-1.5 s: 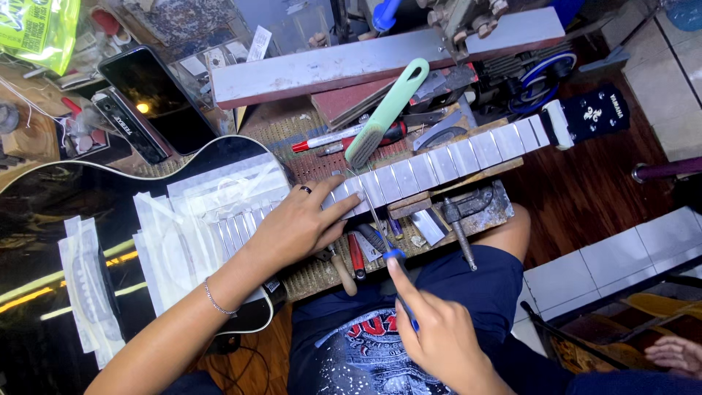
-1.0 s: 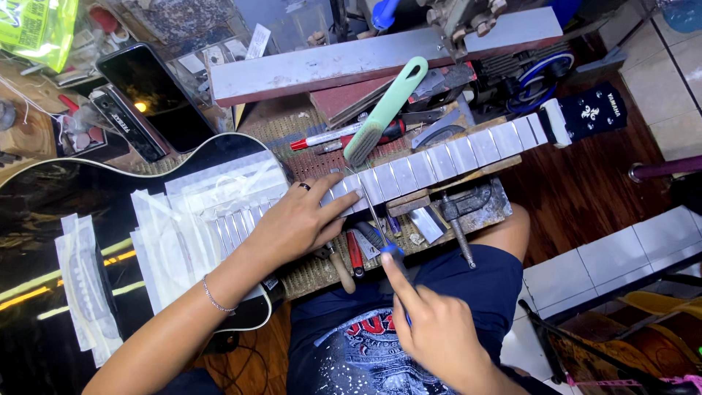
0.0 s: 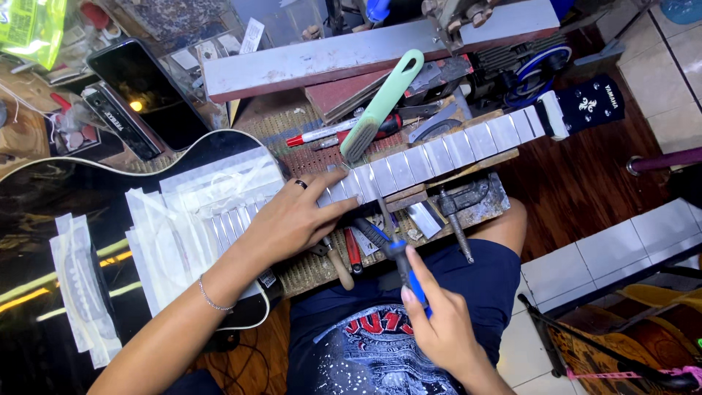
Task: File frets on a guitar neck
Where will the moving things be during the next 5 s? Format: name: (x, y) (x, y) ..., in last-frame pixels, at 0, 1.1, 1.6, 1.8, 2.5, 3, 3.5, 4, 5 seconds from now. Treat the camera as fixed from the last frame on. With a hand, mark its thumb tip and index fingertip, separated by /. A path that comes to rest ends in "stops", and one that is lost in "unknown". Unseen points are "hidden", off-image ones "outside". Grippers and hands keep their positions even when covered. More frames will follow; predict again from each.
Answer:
fret file with blue and gray handle: (398, 251) (376, 214) (389, 253) (388, 250) (381, 237) (390, 260) (394, 262) (388, 252) (431, 254)
left hand: (337, 217)/(354, 200) (337, 212)/(351, 191) (337, 216)/(350, 189) (338, 216)/(351, 189) (340, 215)/(350, 187) (339, 215)/(351, 187) (337, 213)/(356, 197) (338, 214)/(355, 197) (359, 243)/(399, 217)
right hand: (407, 293)/(410, 250) (382, 255)/(385, 215) (389, 295)/(390, 260) (388, 293)/(387, 259) (382, 279)/(384, 240) (393, 304)/(396, 267) (402, 304)/(403, 265) (392, 299)/(396, 259) (442, 300)/(439, 258)

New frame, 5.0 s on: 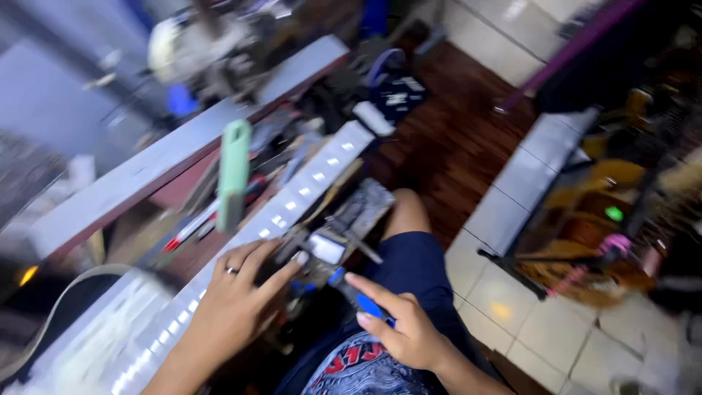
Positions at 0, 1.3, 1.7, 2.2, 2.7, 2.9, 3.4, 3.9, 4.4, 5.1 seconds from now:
fret file with blue and gray handle: (339, 278) (449, 309) (328, 301) (324, 307) (311, 299) (314, 303) (308, 287) (318, 299) (308, 293) (314, 309)
left hand: (280, 295)/(297, 259) (325, 227)/(330, 220) (247, 294)/(244, 266) (238, 287)/(232, 273) (239, 293)/(254, 260) stops
right hand: (361, 314)/(349, 277) (474, 356)/(465, 306) (351, 334)/(340, 296) (347, 342)/(335, 304) (329, 336)/(318, 299) (332, 340)/(320, 307) (331, 320)/(319, 283) (342, 329)/(330, 293) (329, 326)/(320, 288) (331, 342)/(319, 316)

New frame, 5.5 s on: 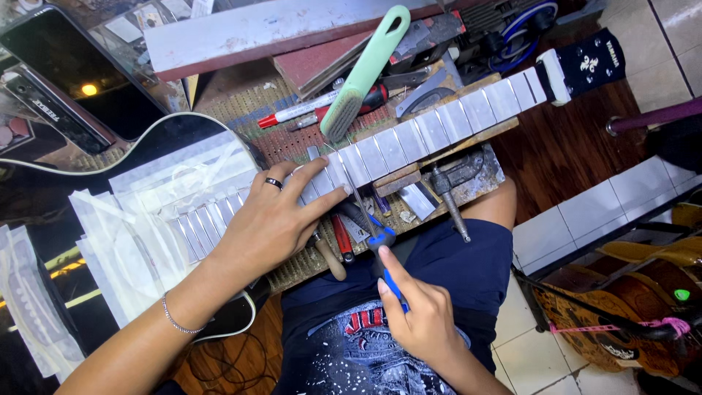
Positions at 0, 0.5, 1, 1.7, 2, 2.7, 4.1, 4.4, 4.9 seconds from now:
fret file with blue and gray handle: (378, 241) (392, 253) (386, 259) (385, 260) (376, 242) (382, 242) (376, 231) (375, 231) (382, 248)
right hand: (383, 284)/(385, 251) (397, 297)/(400, 263) (392, 299)/(392, 267) (396, 302)/(385, 275) (386, 285)/(371, 255) (392, 289)/(376, 258) (392, 275)/(376, 239) (402, 279)/(370, 240) (421, 294)/(377, 260)

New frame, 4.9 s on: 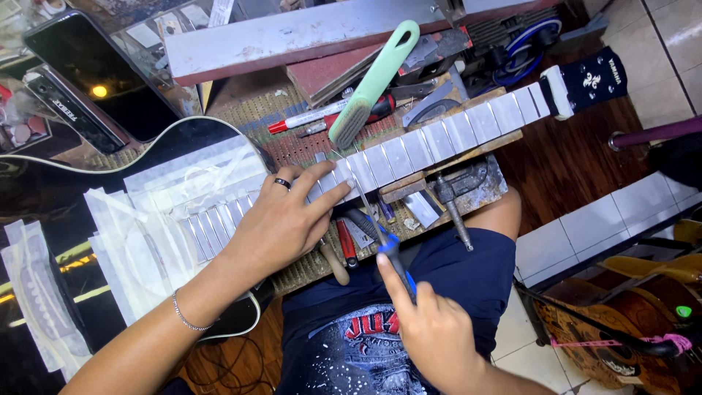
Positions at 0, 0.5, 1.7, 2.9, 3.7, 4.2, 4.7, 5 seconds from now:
fret file with blue and gray handle: (387, 250) (383, 235) (393, 256) (380, 226) (377, 216) (402, 223) (408, 237) (395, 251)
right hand: (425, 298)/(383, 262) (415, 286)/(380, 246) (403, 301)/(402, 259) (389, 274)/(390, 226) (391, 260)/(390, 215) (415, 266)/(416, 213) (427, 274)/(419, 226) (414, 289)/(408, 245)

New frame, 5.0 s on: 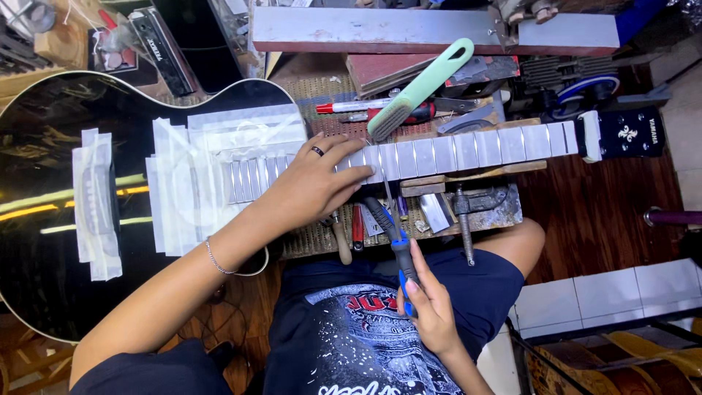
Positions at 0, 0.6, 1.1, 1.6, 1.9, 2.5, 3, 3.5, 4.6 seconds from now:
fret file with blue and gray handle: (400, 245) (397, 249) (404, 250) (398, 250) (404, 244) (395, 219) (398, 248) (397, 249) (402, 244)
left hand: (358, 185)/(369, 172) (356, 191)/(366, 169) (343, 189)/(374, 176) (343, 190)/(378, 176) (344, 190)/(376, 175) (356, 186)/(374, 171) (348, 189)/(379, 174) (346, 189)/(377, 173) (353, 187)/(379, 174)
right hand: (409, 283)/(414, 243) (398, 290)/(412, 249) (409, 289)/(414, 252) (399, 289)/(407, 254) (416, 280)/(418, 242) (403, 254)/(408, 218) (393, 285)/(402, 253) (393, 288)/(404, 253) (409, 283)/(415, 247)

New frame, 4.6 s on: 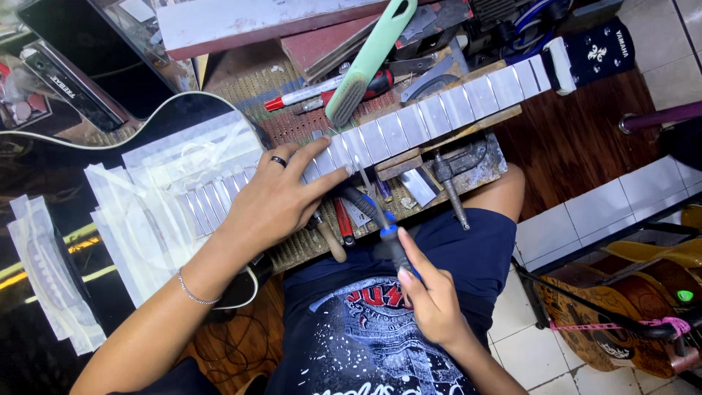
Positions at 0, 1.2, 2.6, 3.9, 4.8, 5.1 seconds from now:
fret file with blue and gray handle: (389, 233) (385, 225) (409, 226) (393, 202) stops
left hand: (323, 188)/(346, 168) (314, 194)/(346, 166) (334, 189)/(346, 160) (333, 181)/(354, 146) stops
right hand: (405, 272)/(403, 232) (396, 269)/(396, 226) (425, 265)/(421, 219) (410, 242)/(404, 198) (408, 247)/(403, 200) (413, 239)/(408, 194)

